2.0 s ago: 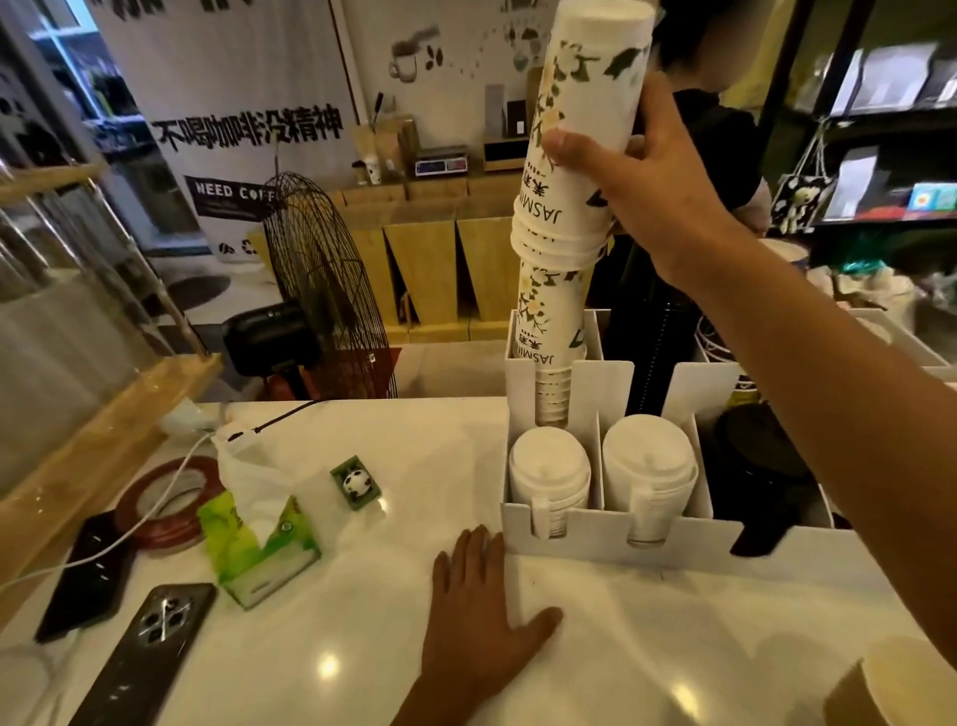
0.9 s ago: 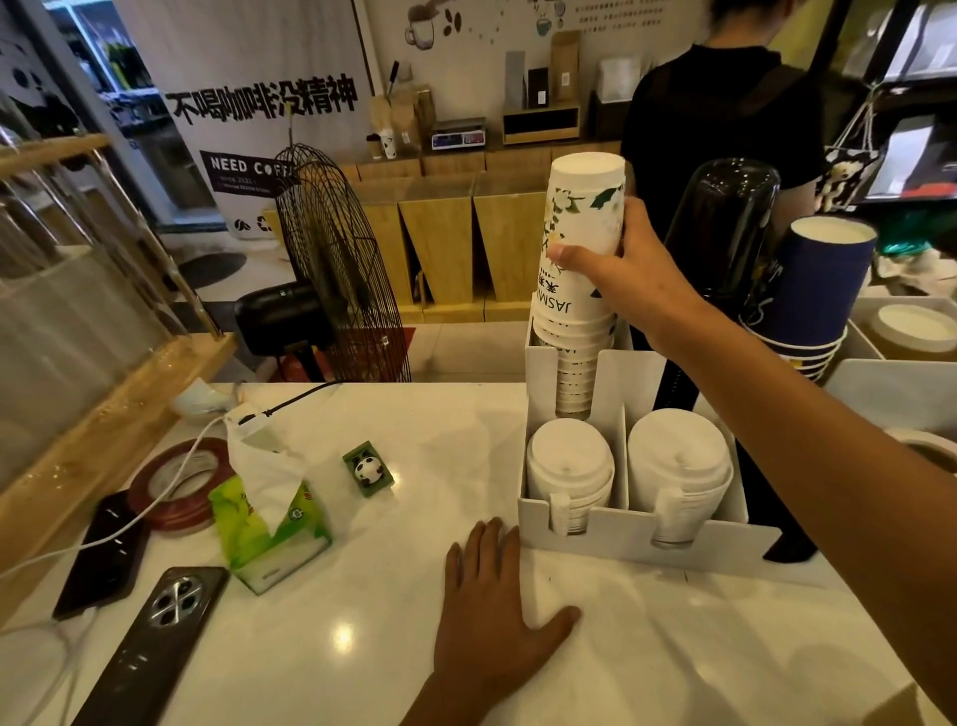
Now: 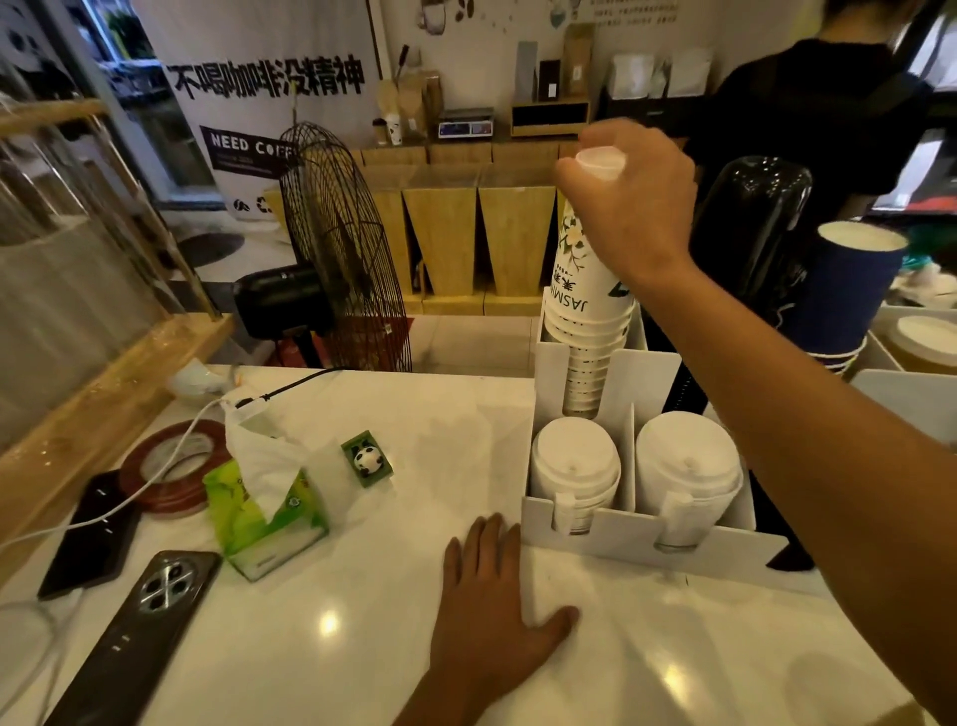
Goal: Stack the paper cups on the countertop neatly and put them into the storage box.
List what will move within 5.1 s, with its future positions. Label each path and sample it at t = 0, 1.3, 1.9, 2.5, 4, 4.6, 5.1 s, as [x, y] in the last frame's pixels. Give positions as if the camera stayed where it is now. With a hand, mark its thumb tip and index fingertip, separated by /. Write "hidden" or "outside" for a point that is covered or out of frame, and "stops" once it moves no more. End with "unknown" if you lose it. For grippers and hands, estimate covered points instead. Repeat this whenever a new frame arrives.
left hand: [579, 604]/[514, 513] [560, 605]/[508, 531] outside/[605, 624] outside outside outside/[927, 664] outside/[904, 654]
right hand: [560, 160]/[586, 133] [592, 590]/[685, 516] outside outside outside outside outside

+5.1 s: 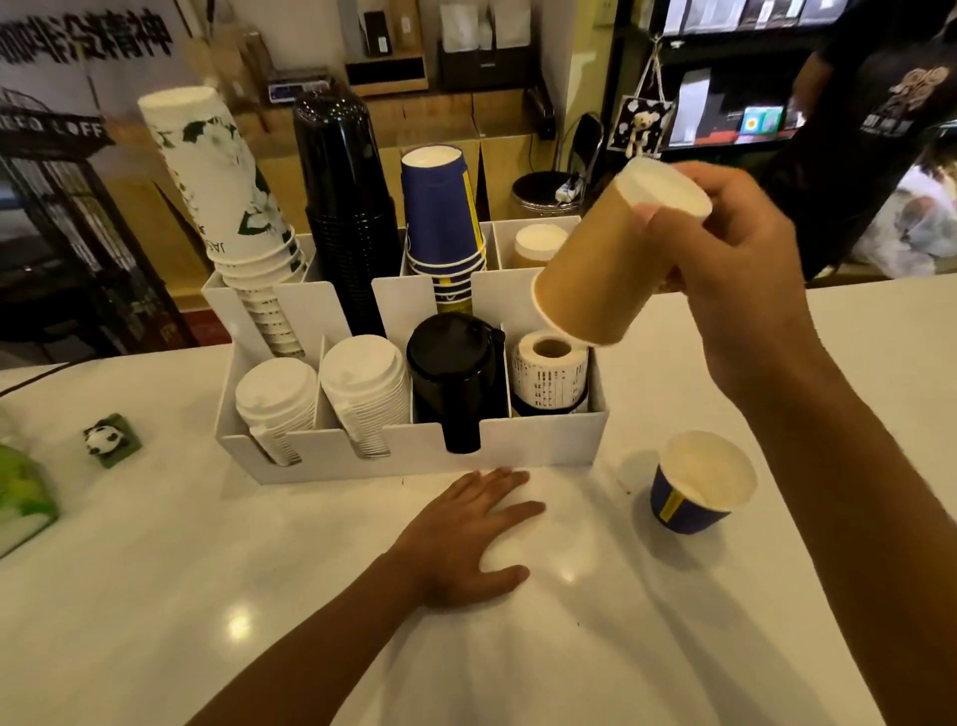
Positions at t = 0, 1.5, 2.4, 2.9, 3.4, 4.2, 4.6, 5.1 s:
brown kraft paper cup: [618, 251] [539, 229] hidden hidden [544, 243] stops
blue paper cup with yellow stripe: [698, 484] [698, 484] [698, 484] [698, 484] [698, 484] [674, 495] [684, 576] [588, 603]
left hand: [529, 566]/[543, 496] [529, 564]/[543, 493] [532, 563]/[547, 494] [529, 563]/[544, 495] [529, 563]/[545, 494] [527, 563]/[540, 496] [516, 557]/[521, 494] [490, 630]/[484, 584]
right hand: [645, 206]/[669, 163] [524, 227]/[532, 194] [476, 253]/[520, 217] [487, 254]/[522, 222] [584, 265]/[593, 212] [692, 498]/[704, 423] [784, 617]/[744, 519] [689, 639]/[618, 558]

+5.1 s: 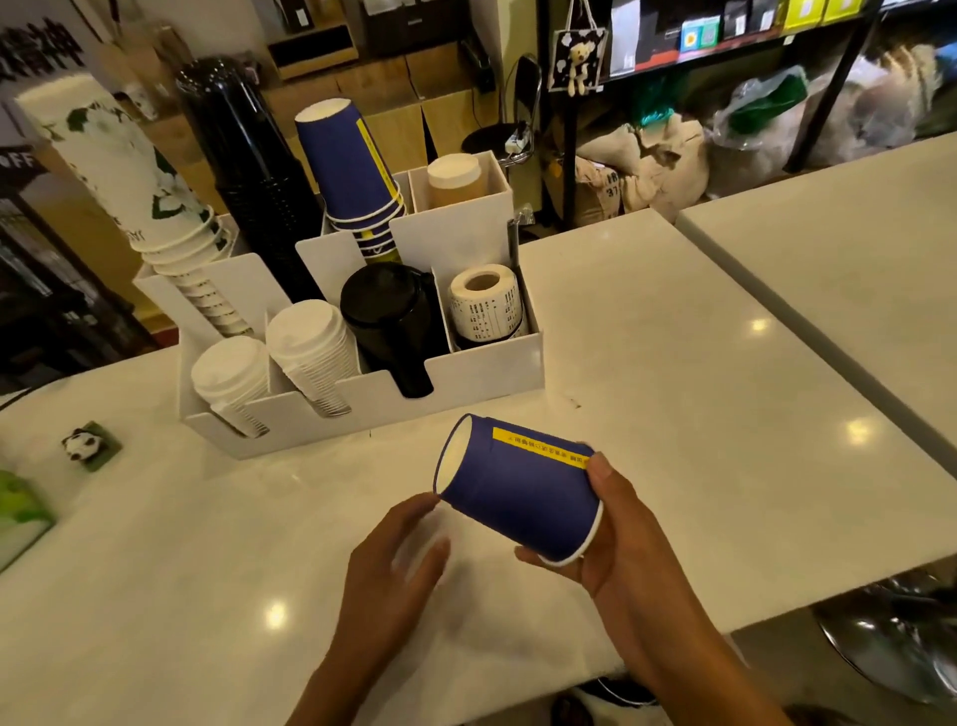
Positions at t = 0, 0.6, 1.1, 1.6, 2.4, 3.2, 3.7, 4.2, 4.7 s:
blue paper cup with yellow stripe: [519, 488] [404, 509] [415, 469] [382, 358] [278, 122] [321, 54] [338, 115] [351, 149] [358, 153]
left hand: [453, 537]/[440, 498] [367, 518]/[357, 466] [367, 464]/[366, 415] [349, 331]/[322, 277] [245, 67]/[229, 13] [305, 0]/outside [334, 63]/[344, 30] [344, 111]/[347, 65] [343, 114]/[344, 88]
right hand: [581, 484]/[549, 450] [439, 491]/[440, 479] [422, 510]/[445, 433] [508, 415]/[569, 353] [514, 411]/[561, 374] [514, 422]/[560, 393] [513, 416]/[561, 386] [513, 410]/[560, 386] [513, 408]/[559, 380]

